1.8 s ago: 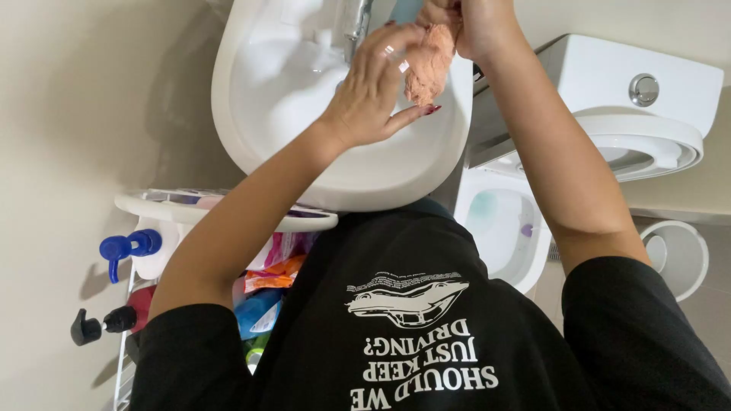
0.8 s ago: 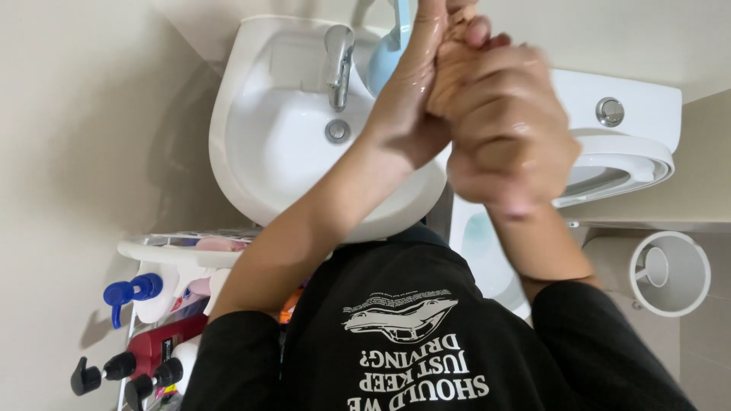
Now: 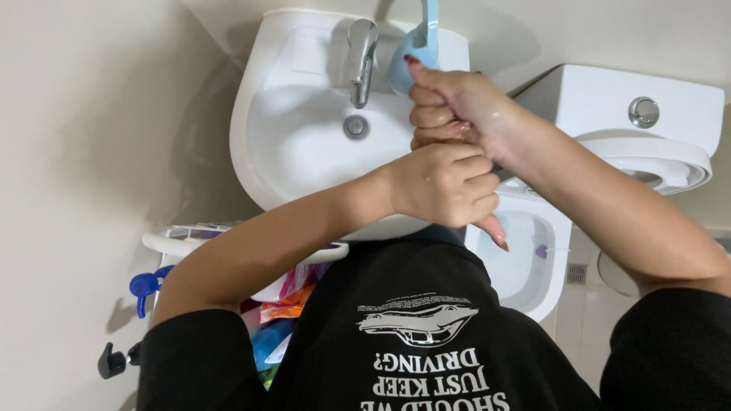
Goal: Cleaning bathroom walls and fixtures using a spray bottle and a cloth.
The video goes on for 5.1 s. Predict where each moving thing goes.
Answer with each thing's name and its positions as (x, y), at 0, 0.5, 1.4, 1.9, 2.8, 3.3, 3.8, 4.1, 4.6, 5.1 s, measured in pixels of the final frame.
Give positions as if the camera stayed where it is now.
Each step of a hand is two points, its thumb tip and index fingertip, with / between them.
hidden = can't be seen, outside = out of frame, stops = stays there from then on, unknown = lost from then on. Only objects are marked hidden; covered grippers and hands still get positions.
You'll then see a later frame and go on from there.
peach cloth: hidden hidden (377, 105) (384, 93) hidden hidden (404, 116) (436, 123) (409, 114) (465, 105)
left hand: (498, 233)/(461, 197) (436, 195)/(416, 184) (443, 182)/(411, 166) (290, 13)/(331, 43) (479, 230)/(454, 211) (423, 173)/(413, 172) (396, 169)/(396, 162) (398, 117)/(400, 123) (408, 45)/(419, 76) (416, 29)/(440, 65)
right hand: (417, 58)/(451, 96) (349, 104)/(375, 136) (352, 74)/(362, 104) (380, 124)/(421, 83) (425, 172)/(430, 165) (412, 144)/(415, 148) (430, 113)/(425, 106) (473, 108)/(477, 95) (445, 126)/(422, 86) (400, 148)/(454, 111)

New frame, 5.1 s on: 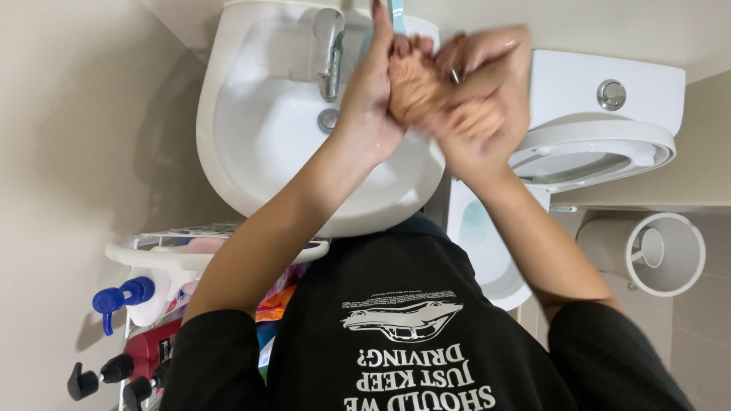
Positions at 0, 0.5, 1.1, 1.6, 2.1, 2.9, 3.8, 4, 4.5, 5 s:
peach cloth: (436, 97) hidden hidden (407, 177) (447, 60) hidden hidden hidden (349, 117) (415, 84)
left hand: (383, 18)/(410, 55) (498, 230)/(460, 183) (423, 185)/(416, 180) (357, 64)/(430, 94) outside/(475, 19) (460, 219)/(430, 201) (425, 163)/(418, 155) (421, 166)/(408, 154) (397, 177)/(374, 156) (399, 98)/(388, 60)
right hand: (372, 145)/(424, 105) (445, 23)/(463, 79) (353, 126)/(383, 145) (387, 135)/(422, 148) (663, 108)/(526, 155) (352, 120)/(398, 130) (333, 108)/(347, 127) (323, 101)/(343, 127) (313, 94)/(339, 121) (449, 94)/(433, 77)

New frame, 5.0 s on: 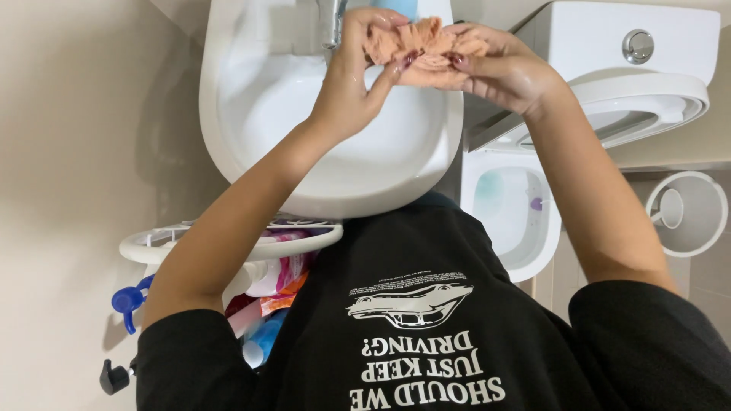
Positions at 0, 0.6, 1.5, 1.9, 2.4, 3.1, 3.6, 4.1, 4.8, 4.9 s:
peach cloth: (423, 53) (480, 94) (416, 158) (363, 197) (396, 99) (389, 123) (382, 92) (308, 106) (395, 100) (389, 121)
left hand: (407, 70)/(393, 28) (451, 89)/(432, 55) (376, 58)/(393, 70) (361, 80)/(378, 84) (354, 102)/(364, 99) (216, 124)/(234, 110) (236, 150)/(244, 139) (231, 165)/(237, 150) (252, 170)/(264, 160) (238, 172)/(251, 162)
right hand: (460, 61)/(442, 43) (524, 63)/(509, 52) (412, 200)/(401, 187) (368, 223)/(348, 207) (414, 114)/(390, 97) (408, 137)/(379, 130) (400, 99)/(382, 86) (319, 123)/(294, 113) (400, 123)/(384, 101) (398, 145)/(388, 121)

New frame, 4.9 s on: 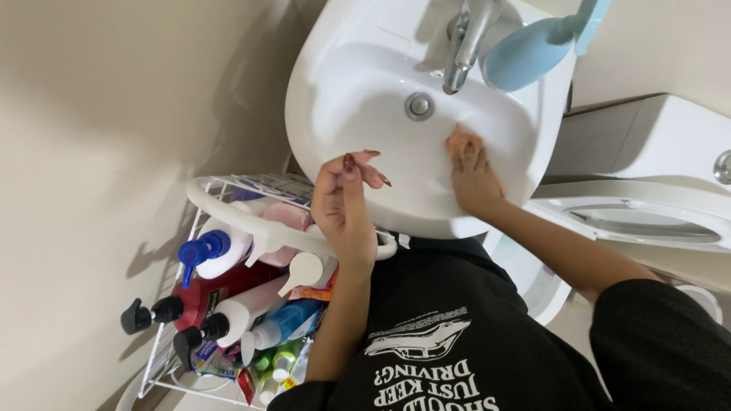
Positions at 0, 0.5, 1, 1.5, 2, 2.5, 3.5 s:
peach cloth: (464, 146) (339, 129) (390, 173) (407, 106) (415, 193) (652, 249) (606, 325)
light blue spray bottle: (533, 51) (533, 51) (533, 51) (533, 51) (533, 51) (533, 51) (574, 90)
left hand: (355, 167)/(370, 160) (297, 197)/(309, 183) (318, 187)/(331, 177) (351, 197)/(359, 188) (383, 175)/(390, 171) (543, 153)/(547, 101) (631, 35)/(635, 16)
right hand: (463, 173)/(462, 146) (335, 143)/(348, 105) (395, 188)/(394, 152) (407, 123)/(422, 101) (431, 202)/(428, 185) (693, 260)/(617, 202) (662, 361)/(634, 305)

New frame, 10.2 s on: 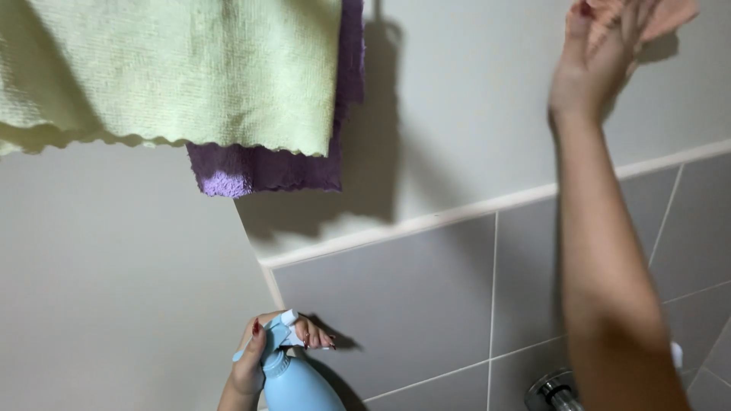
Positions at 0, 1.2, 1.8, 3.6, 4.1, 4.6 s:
peach cloth: (640, 18) (673, 127) (313, 279) hidden outside (486, 277)
light blue spray bottle: (295, 381) (356, 390) outside outside outside outside
left hand: (257, 329)/(304, 339) (312, 332)/(352, 334) outside outside outside outside
right hand: (584, 14)/outside (644, 135)/(673, 119) (311, 311)/(297, 290) unknown

